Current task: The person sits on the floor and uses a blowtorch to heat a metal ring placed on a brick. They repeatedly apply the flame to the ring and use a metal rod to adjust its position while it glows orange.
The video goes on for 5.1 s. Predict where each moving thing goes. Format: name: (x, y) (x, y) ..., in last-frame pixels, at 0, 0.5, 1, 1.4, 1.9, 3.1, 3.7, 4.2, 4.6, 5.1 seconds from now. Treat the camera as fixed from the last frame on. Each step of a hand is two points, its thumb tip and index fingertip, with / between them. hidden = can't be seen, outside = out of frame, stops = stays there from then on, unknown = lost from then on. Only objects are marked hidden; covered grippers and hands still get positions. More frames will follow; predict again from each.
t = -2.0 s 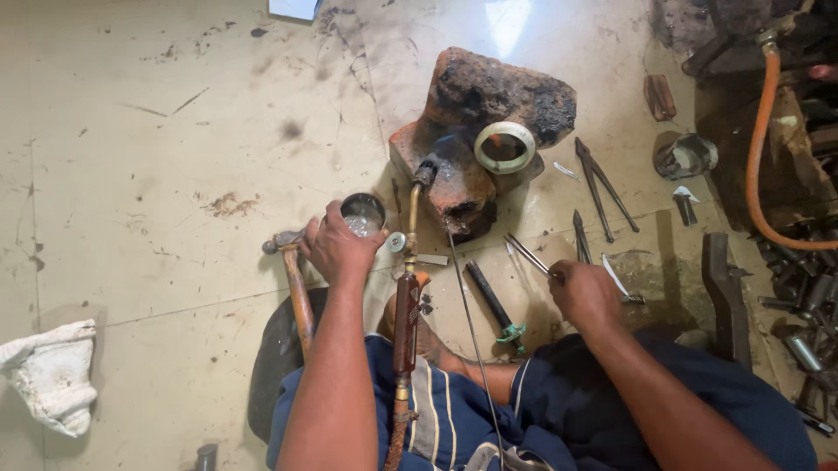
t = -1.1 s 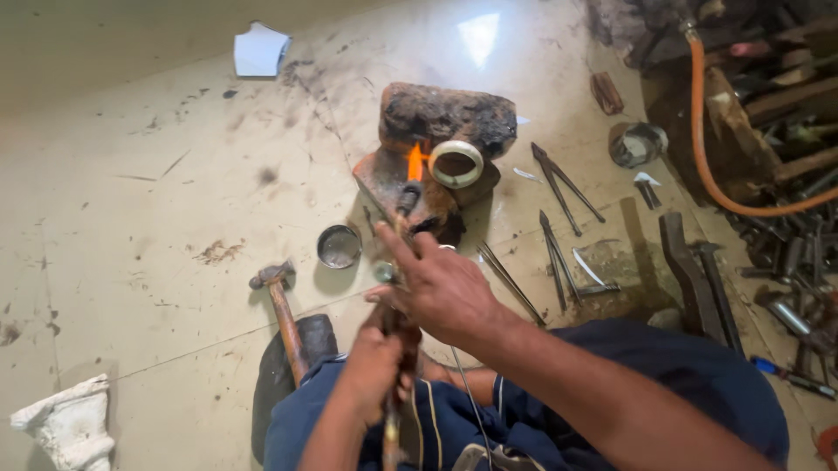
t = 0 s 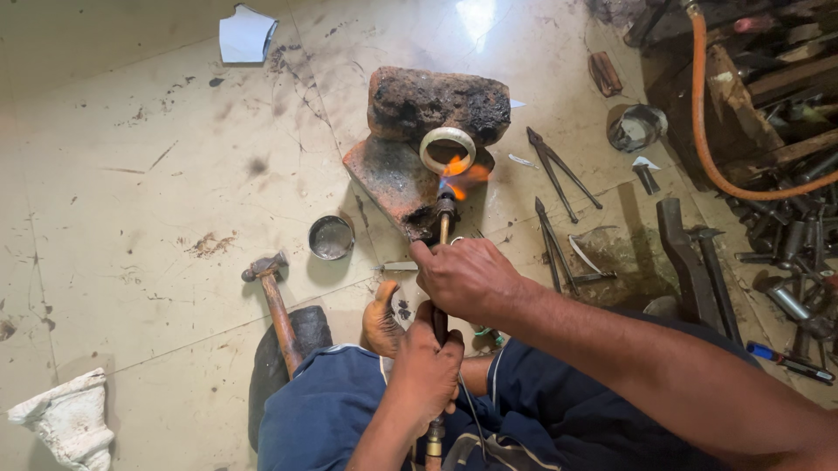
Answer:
brass blowtorch with brown handle: (440, 301) (434, 286) (438, 302) (438, 302) (440, 305) (438, 323) (427, 308) (424, 313) (419, 313) (419, 306)
long thin metal rod: (469, 399) (469, 399) (469, 399) (469, 399) (469, 399) (469, 399) (581, 331) (606, 127) (553, 130) (551, 142)
left hand: (454, 337)/(450, 322) (452, 334)/(447, 308) (451, 339)/(443, 309) (451, 334)/(442, 304) (453, 337)/(442, 307) (450, 363)/(440, 325) (447, 348)/(440, 322) (447, 355)/(439, 326) (445, 352)/(439, 322) (445, 343)/(435, 316)
right hand: (424, 272)/(431, 263) (412, 297)/(419, 252) (432, 296)/(422, 264) (430, 293)/(423, 265) (429, 298)/(424, 271) (453, 340)/(452, 290) (592, 322)/(583, 273) (677, 119)/(668, 134) (635, 127)/(637, 136) (594, 144)/(600, 147)

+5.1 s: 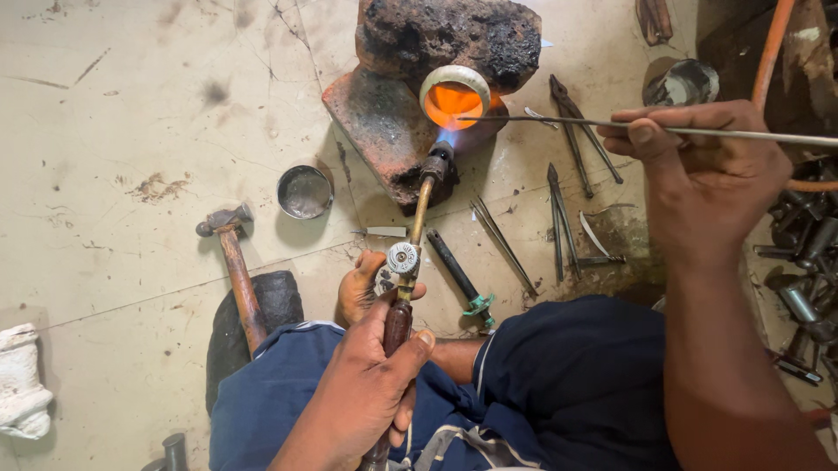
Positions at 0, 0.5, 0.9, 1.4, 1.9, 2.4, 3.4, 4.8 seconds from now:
long thin metal rod: (661, 130) (649, 141) (646, 140) (645, 146) (660, 149) (634, 157) (629, 153) (625, 153)
left hand: (431, 332)/(422, 295) (431, 334)/(424, 296) (434, 332)/(425, 295) (437, 338)/(434, 295) (430, 346)/(423, 303) (428, 354)/(429, 304) (433, 348)/(432, 301) (430, 354)/(432, 303)
right hand: (647, 113)/(653, 116) (613, 127)/(623, 134) (607, 128)/(616, 136) (607, 129)/(620, 133) (662, 123)/(663, 123) (626, 132)/(635, 129) (615, 125)/(622, 129) (618, 123)/(624, 129)

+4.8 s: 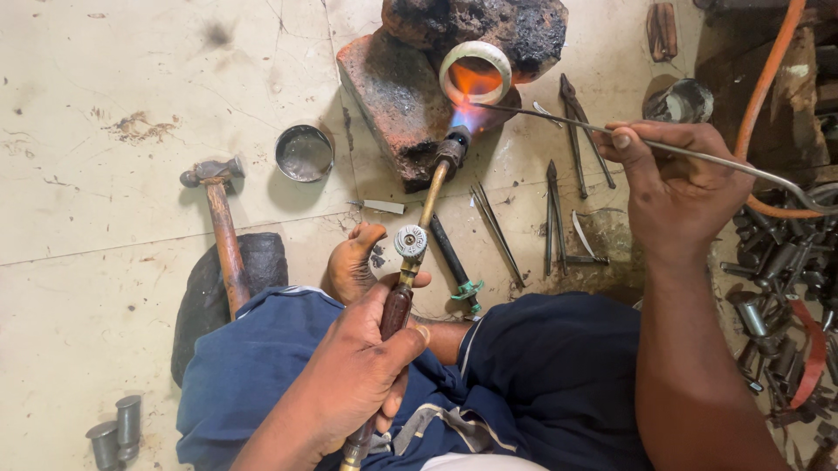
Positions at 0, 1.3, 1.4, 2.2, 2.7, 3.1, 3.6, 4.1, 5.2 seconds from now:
brass blowtorch with brown handle: (409, 268) (409, 269) (408, 269) (331, 254) (415, 283) (408, 279) (409, 274) (406, 265) (414, 267)
left hand: (424, 330)/(426, 282) (429, 329)/(428, 285) (430, 329)/(428, 284) (384, 310)/(370, 249) (429, 355)/(428, 297) (424, 345)/(425, 294) (427, 340)/(427, 290) (426, 330)/(422, 275) (430, 331)/(430, 285)
right hand: (627, 125)/(632, 132) (631, 124)/(636, 134) (630, 125)/(635, 132) (640, 123)/(647, 126) (625, 122)/(633, 129) (629, 115)/(637, 124) stops

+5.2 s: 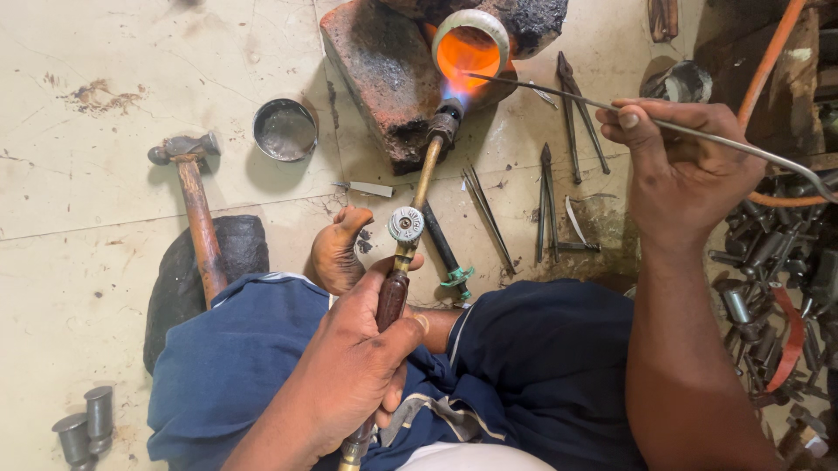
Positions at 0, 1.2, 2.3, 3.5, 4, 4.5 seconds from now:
brass blowtorch with brown handle: (403, 254) (295, 243) (401, 265) (314, 255) (292, 261) (385, 290)
long thin metal rod: (655, 122) (648, 121) (647, 123) (649, 119) (709, 263) (441, 301)
left hand: (419, 321)/(419, 272) (356, 302)/(342, 235) (421, 333)/(420, 280) (362, 323)/(349, 253) (329, 329)/(323, 265) (404, 359)/(405, 315)
right hand: (637, 102)/(646, 104) (638, 100)/(648, 107) (644, 98)/(651, 106) (652, 97)/(654, 104) (670, 205)/(677, 195) (504, 248)/(510, 235)

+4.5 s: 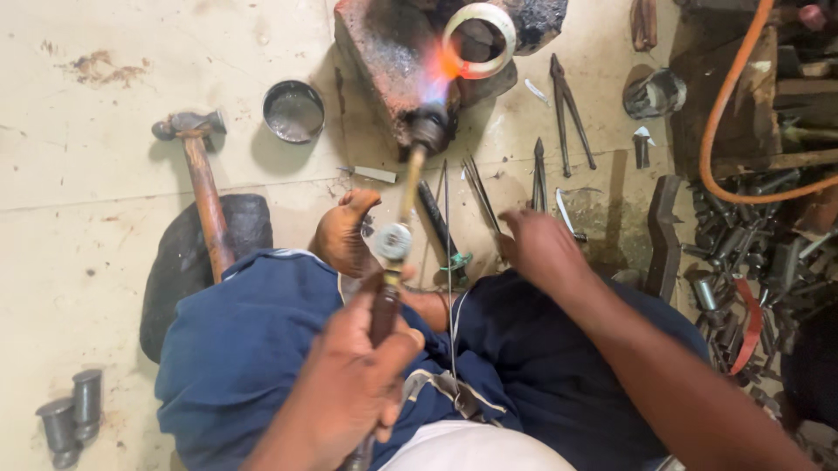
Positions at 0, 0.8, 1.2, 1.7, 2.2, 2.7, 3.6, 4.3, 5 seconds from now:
brass blowtorch with brown handle: (392, 270) (398, 238) (371, 230) (388, 237) (398, 241) (397, 237) (428, 239) stops
steel tweezers: (482, 199) (507, 102) (500, 97) (497, 98) (500, 98) (498, 97) (500, 104) stops
left hand: (412, 334)/(409, 295) (417, 299)/(411, 243) (404, 292)/(397, 236) (413, 299)/(407, 240) (423, 298)/(416, 248) (422, 299)/(416, 244) (450, 299)/(441, 246) stops
right hand: (495, 239)/(500, 228) (521, 135)/(525, 125) (515, 127)/(520, 117) (513, 125)/(514, 116) (515, 123)/(516, 117) (516, 126)/(519, 119) (508, 131)/(511, 122) (515, 125)/(518, 117) (511, 126)/(513, 120)

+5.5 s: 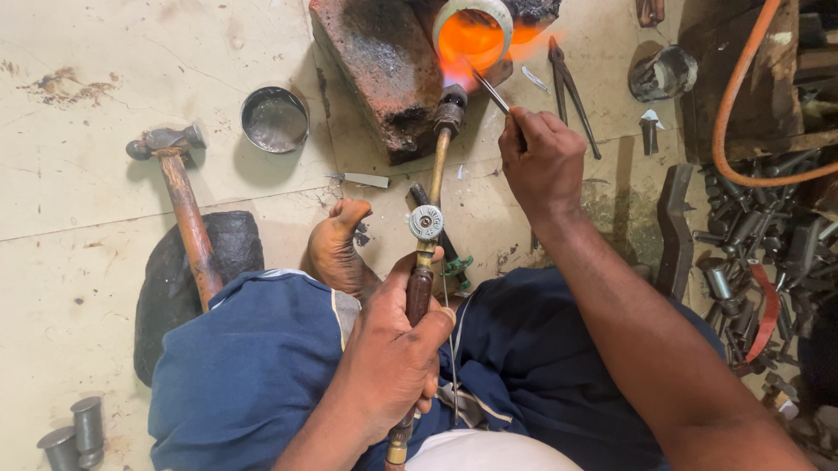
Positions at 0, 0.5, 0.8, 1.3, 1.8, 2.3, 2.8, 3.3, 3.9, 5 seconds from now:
brass blowtorch with brown handle: (426, 249) (427, 248) (424, 247) (423, 247) (422, 247) (423, 249) (424, 249) (424, 250) (254, 271) (425, 291)
steel tweezers: (499, 101) (501, 101) (500, 102) (501, 103) (500, 101) (506, 101) (502, 101) (508, 95) (413, 155) (489, 205)
left hand: (450, 316)/(439, 255) (451, 315)/(441, 252) (449, 313)/(437, 248) (445, 313)/(437, 251) (445, 313)/(435, 250) (445, 316)/(436, 251) (444, 314)/(437, 252) (441, 319)/(433, 259) (330, 337)/(309, 252) (444, 354)/(443, 318)
right hand: (509, 118)/(510, 114) (512, 118)/(513, 109) (513, 118)/(513, 110) (511, 117)/(513, 111) (511, 116)/(513, 109) (515, 114)/(517, 106) (512, 117)/(513, 110) (515, 112)/(518, 103) (442, 185)/(441, 174) (489, 285)/(464, 245)

